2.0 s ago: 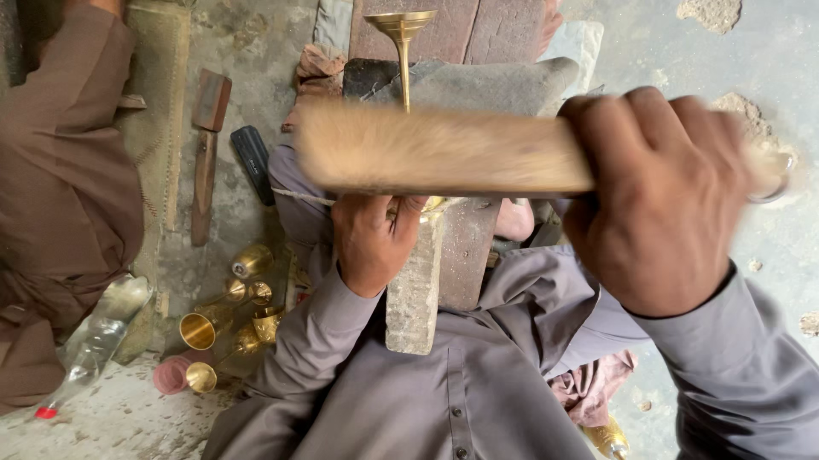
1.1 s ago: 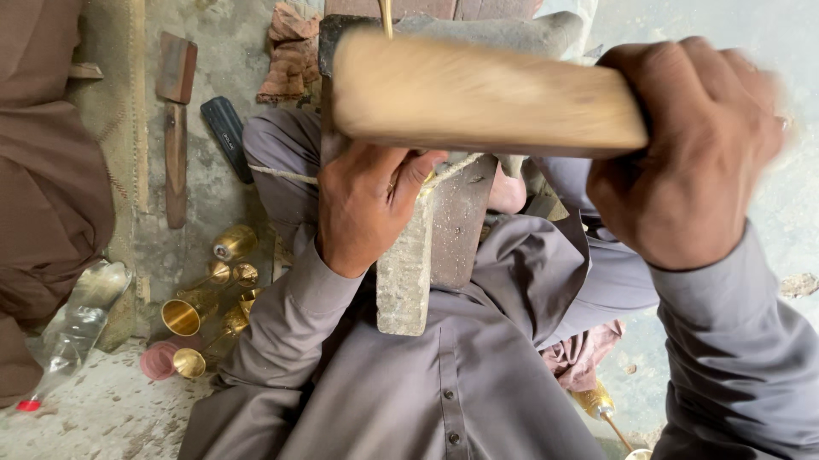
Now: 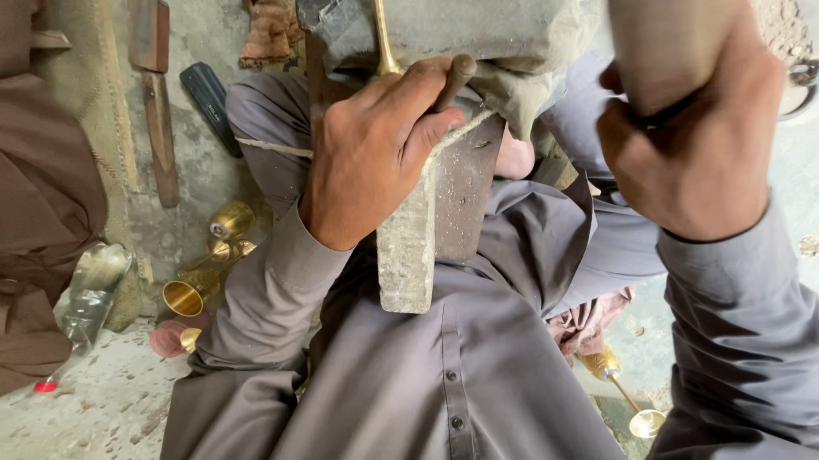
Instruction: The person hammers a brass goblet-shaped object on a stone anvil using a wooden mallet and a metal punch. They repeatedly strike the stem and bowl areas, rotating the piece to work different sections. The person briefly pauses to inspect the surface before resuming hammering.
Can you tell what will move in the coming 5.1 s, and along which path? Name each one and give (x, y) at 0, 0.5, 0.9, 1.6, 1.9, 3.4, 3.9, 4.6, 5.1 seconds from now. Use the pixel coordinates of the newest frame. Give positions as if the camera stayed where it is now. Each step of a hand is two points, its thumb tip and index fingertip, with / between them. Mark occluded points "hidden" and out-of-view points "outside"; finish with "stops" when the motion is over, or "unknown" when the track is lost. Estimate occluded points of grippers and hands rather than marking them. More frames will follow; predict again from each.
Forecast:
wooden mallet: (672, 51) (587, 65) (651, 70) (600, 133) (549, 254) (545, 202) (550, 195) (651, 11) (473, 65)
metal punch: (449, 89) (457, 100) (460, 98) (395, 100) (314, 156) (302, 145) (327, 117) (373, 118) (373, 122)
left hand: (461, 118)/(443, 76) (466, 126)/(454, 76) (469, 123)/(457, 77) (419, 116)/(404, 91) (328, 154)/(330, 136) (318, 145)/(304, 134) (359, 142)/(338, 106) (394, 149)/(373, 96) (383, 139)/(376, 112)
right hand: (633, 100)/(657, 32) (634, 114)/(641, 63) (649, 119)/(660, 36) (609, 194)/(628, 168) (545, 262)/(576, 232) (532, 201)/(545, 192) (509, 190)/(555, 167) (596, 131)/(663, 48) (556, 54)/(513, 21)

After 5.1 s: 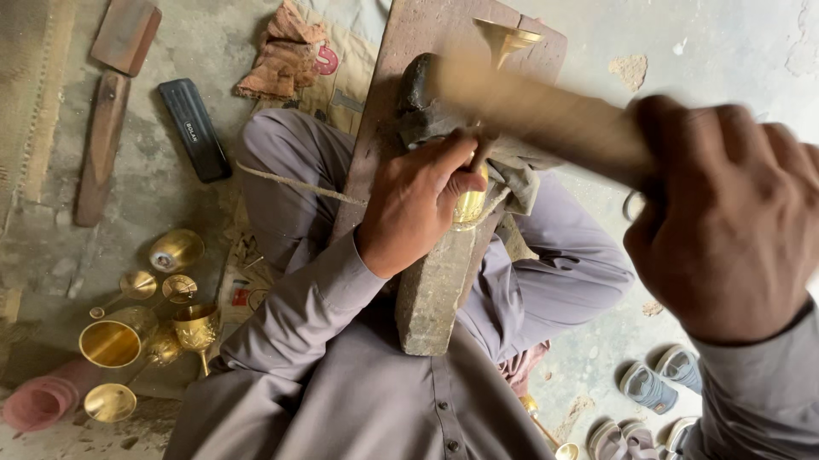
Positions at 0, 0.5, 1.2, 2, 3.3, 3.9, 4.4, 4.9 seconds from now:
wooden mallet: (601, 138) (579, 124) (578, 119) (580, 154) (622, 189) (705, 133) (649, 128) (617, 149)
metal punch: (479, 156) (456, 148) (452, 161) hidden hidden (454, 162) (464, 163) (495, 164)
left hand: (488, 172)/(482, 149) (482, 163)/(464, 151) (479, 176)/(456, 171) (469, 184)/(451, 175) (466, 187)/(460, 168) (481, 177)/(463, 151) (489, 178)/(469, 158) (498, 180)/(489, 159)
right hand: (668, 148)/(660, 122) (664, 154)/(661, 99) (656, 163)/(638, 94) (670, 176)/(650, 107) (682, 205)/(683, 150) (687, 167)/(678, 115) (696, 165)/(682, 125) (682, 167)/(677, 134)

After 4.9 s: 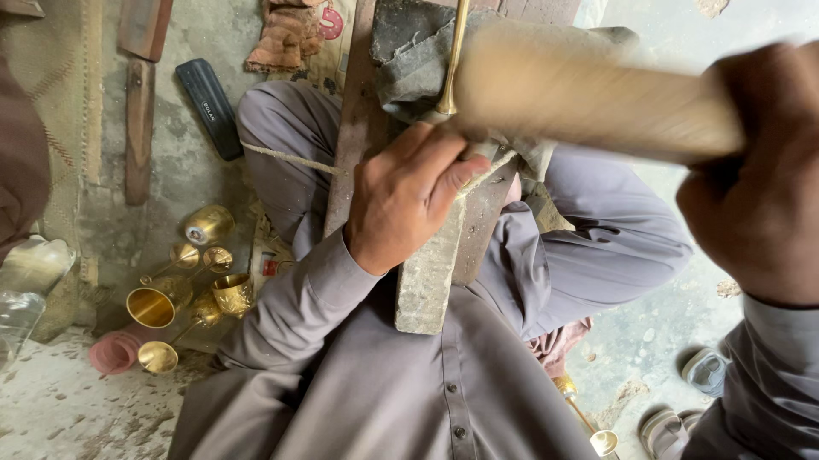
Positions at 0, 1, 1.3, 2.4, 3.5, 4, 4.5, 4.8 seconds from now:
wooden mallet: (640, 109) (722, 201) (698, 159) (666, 230) (650, 134) (753, 131) (607, 234) (580, 269)
metal punch: (478, 139) (552, 137) (542, 133) (489, 78) hidden (541, 116) (563, 165) (552, 210)
left hand: (485, 156)/(473, 133) (518, 152)/(569, 107) (511, 146)/(551, 112) (513, 124)/(481, 66) (497, 159)/(483, 128) (529, 146)/(539, 100) (530, 166)/(555, 149) (533, 186)/(527, 197)
right hand: (729, 127)/(718, 83) (640, 220)/(679, 188) (634, 199)/(663, 187) (596, 255)/(625, 252) (750, 165)/(756, 96) (692, 185)/(733, 129) (572, 267)/(603, 226) (528, 282)/(571, 262)

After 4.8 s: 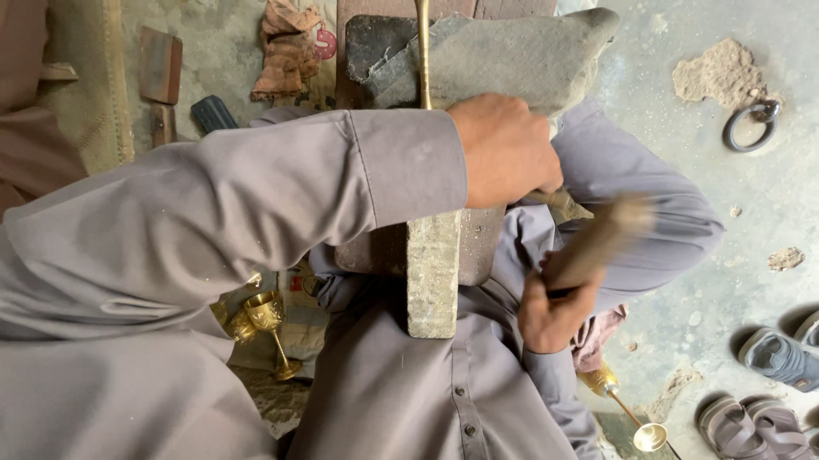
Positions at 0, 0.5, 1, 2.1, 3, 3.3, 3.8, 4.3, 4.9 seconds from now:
wooden mallet: (589, 253) (566, 254) (697, 180) (650, 161) (765, 120) (740, 92) (734, 146) (623, 238) (602, 259)
metal punch: (540, 197) (544, 206) (535, 126) (540, 119) (440, 115) (446, 130) (513, 138) (525, 167) (536, 190)
left hand: (517, 175)/(513, 187) (533, 198)/(540, 206) (505, 161)/(521, 115) (508, 130)/(521, 109) (464, 145)/(434, 112) (466, 161)/(455, 111) (495, 159)/(507, 129) (494, 176)/(522, 149) (512, 190)/(526, 185)
right hand: (535, 272)/(578, 247) (535, 272)/(571, 249) (623, 230)/(679, 183) (628, 222)/(642, 179) (728, 199)/(753, 148) (709, 164)/(743, 100) (662, 218)/(719, 144) (586, 269)/(619, 237) (557, 264)/(606, 244)

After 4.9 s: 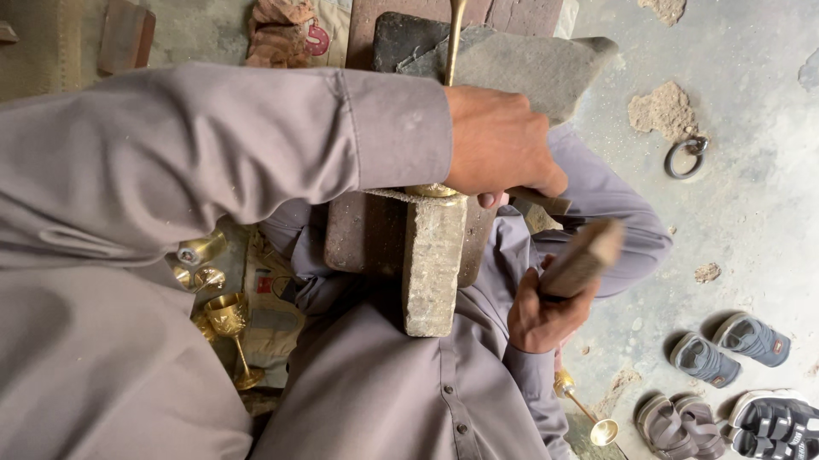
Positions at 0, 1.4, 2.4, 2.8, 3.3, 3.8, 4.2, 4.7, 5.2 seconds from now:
wooden mallet: (576, 268) (684, 190) (633, 58) outside (587, 36) (611, 35) (637, 15) (643, 55) (680, 63)
metal punch: (535, 198) (516, 154) (417, 100) (432, 87) (430, 89) (436, 100) (440, 97) (459, 107) (491, 99)
left hand: (513, 198)/(525, 194) (489, 156)/(528, 134) (454, 116)/(419, 114) (462, 106)/(434, 105) (459, 106)/(431, 103) (464, 113)/(437, 114) (468, 119)/(437, 114) (483, 123)/(450, 114) (498, 130)/(479, 94)
right hand: (535, 273)/(580, 255) (624, 214)/(667, 179) (745, 120)/(727, 50) (694, 39)/outside (692, 62)/(660, 15) (692, 44)/(682, 15) (711, 38)/(702, 8) (691, 44)/(700, 29) (702, 90)/(698, 75)

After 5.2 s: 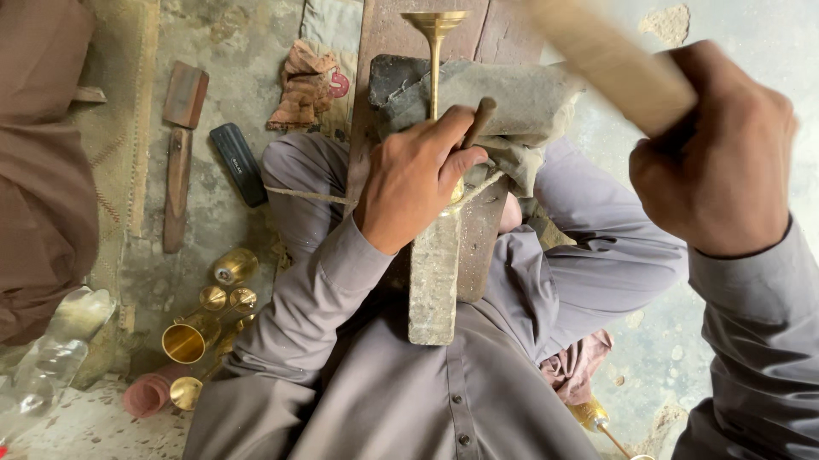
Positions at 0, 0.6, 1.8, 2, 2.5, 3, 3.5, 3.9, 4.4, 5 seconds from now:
wooden mallet: (640, 87) (655, 145) (655, 121) (655, 116) (633, 93) (592, 118) (575, 112) (609, 67) (586, 87) (618, 90)
metal punch: (475, 128) (492, 117) (507, 136) (498, 134) (489, 132) (471, 134) (447, 137) (449, 126) (458, 130) (482, 127)
left hand: (484, 154)/(464, 125) (497, 154)/(490, 104) (498, 168)/(504, 121) (497, 167)/(498, 120) (491, 165)/(486, 126) (483, 166)/(468, 127) (466, 152)/(445, 137) (471, 140)/(445, 134) (482, 140)/(451, 136) (497, 155)/(479, 119)
right hand: (665, 108)/(657, 96) (638, 201)/(677, 163) (599, 189)/(623, 153) (603, 184)/(625, 148) (602, 162)/(618, 117) (654, 138)/(634, 112) (640, 116)/(636, 116) (668, 115)/(676, 66) (658, 82)/(640, 52) (664, 120)/(652, 85)

